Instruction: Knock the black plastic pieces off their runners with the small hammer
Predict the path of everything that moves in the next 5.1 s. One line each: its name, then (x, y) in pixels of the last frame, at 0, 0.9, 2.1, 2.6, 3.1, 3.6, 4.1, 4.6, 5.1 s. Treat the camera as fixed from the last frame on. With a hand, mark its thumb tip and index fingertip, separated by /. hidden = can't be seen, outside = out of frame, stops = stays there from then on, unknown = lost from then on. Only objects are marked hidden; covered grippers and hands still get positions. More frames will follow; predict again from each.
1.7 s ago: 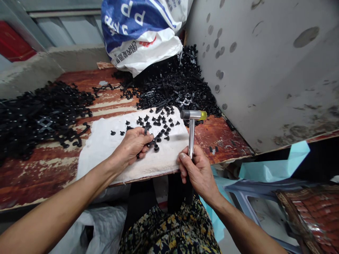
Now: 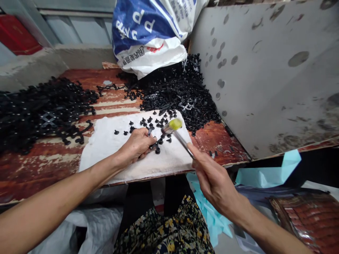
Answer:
small hammer with yellow and black tips: (182, 141) (198, 145) (201, 146) (201, 145) (201, 145) (200, 146) (202, 145) (202, 146) (204, 136)
right hand: (197, 165)/(188, 142) (204, 160)/(198, 144) (204, 159)/(200, 147) (204, 160)/(200, 147) (203, 159)/(200, 145) (205, 159)/(200, 147) (204, 161)/(202, 145) (205, 161)/(202, 145) (189, 153)/(192, 157)

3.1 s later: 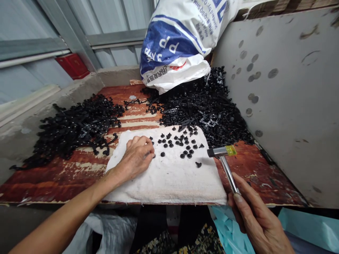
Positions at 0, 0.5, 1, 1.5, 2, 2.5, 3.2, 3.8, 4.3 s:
small hammer with yellow and black tips: (228, 174) (227, 174) (229, 174) (229, 174) (235, 169) (179, 176) (182, 167) stops
black plastic linkage piece: hidden hidden hidden hidden (205, 172) (169, 200) (144, 168) (145, 166) (145, 165)
left hand: (149, 153)/(151, 156) (158, 139)/(158, 143) (183, 122)/(181, 124) (184, 115)/(188, 112) (217, 171)/(201, 160) (160, 197)/(165, 192) (146, 157)/(141, 167) (147, 154)/(142, 164) (147, 154)/(142, 164)
right hand: (232, 194)/(227, 173) (235, 195)/(227, 175) (234, 196)/(229, 174) (234, 196)/(229, 173) (216, 190)/(218, 191) (180, 203)/(177, 200) (178, 186)/(178, 179) stops

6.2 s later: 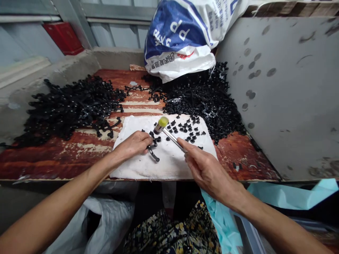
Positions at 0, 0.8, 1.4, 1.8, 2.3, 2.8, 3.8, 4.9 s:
small hammer with yellow and black tips: (173, 138) (179, 134) (193, 135) (194, 135) (194, 134) (193, 135) (185, 136) (188, 142)
black plastic linkage piece: (153, 147) (167, 157) (161, 140) (161, 139) (162, 139) (162, 139) (161, 139) (146, 143)
left hand: (152, 141)/(147, 148) (170, 146)/(167, 146) (162, 137)/(158, 137) (162, 137)/(160, 138) (163, 137)/(161, 139) (163, 137)/(161, 139) (163, 136)/(160, 136) (146, 133)/(145, 140)
right hand: (188, 157)/(177, 138) (175, 149)/(177, 154) (188, 149)/(187, 154) (188, 149)/(189, 153) (188, 150)/(188, 153) (187, 149)/(187, 153) (203, 160)/(189, 139) (197, 159)/(189, 143)

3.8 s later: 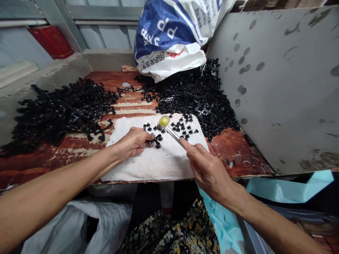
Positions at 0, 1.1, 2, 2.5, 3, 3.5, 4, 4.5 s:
small hammer with yellow and black tips: (174, 135) (179, 141) (178, 141) (176, 142) (149, 132) (160, 117) (148, 132) (149, 131)
black plastic linkage piece: (152, 140) (137, 144) (138, 145) (137, 145) (135, 144) (135, 145) (142, 160) (134, 147)
left hand: (155, 137)/(151, 137) (137, 135)/(136, 142) (141, 134)/(136, 143) (137, 136)/(132, 144) (139, 136)/(131, 143) (139, 135)/(131, 142) (147, 154)/(142, 157) (134, 145)/(128, 153)
right hand: (194, 158)/(178, 138) (188, 158)/(179, 142) (188, 160)/(179, 142) (186, 161)/(177, 143) (169, 150)/(154, 134) (171, 146)/(157, 125) (149, 146)/(151, 147) (145, 146)/(149, 145)

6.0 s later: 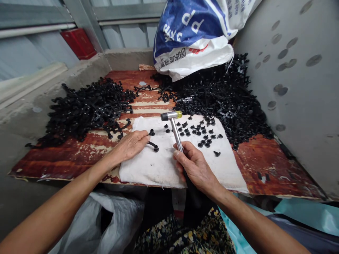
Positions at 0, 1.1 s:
small hammer with yellow and black tips: (176, 134) (164, 128)
right hand: (174, 151)/(173, 150) (181, 150)/(166, 130)

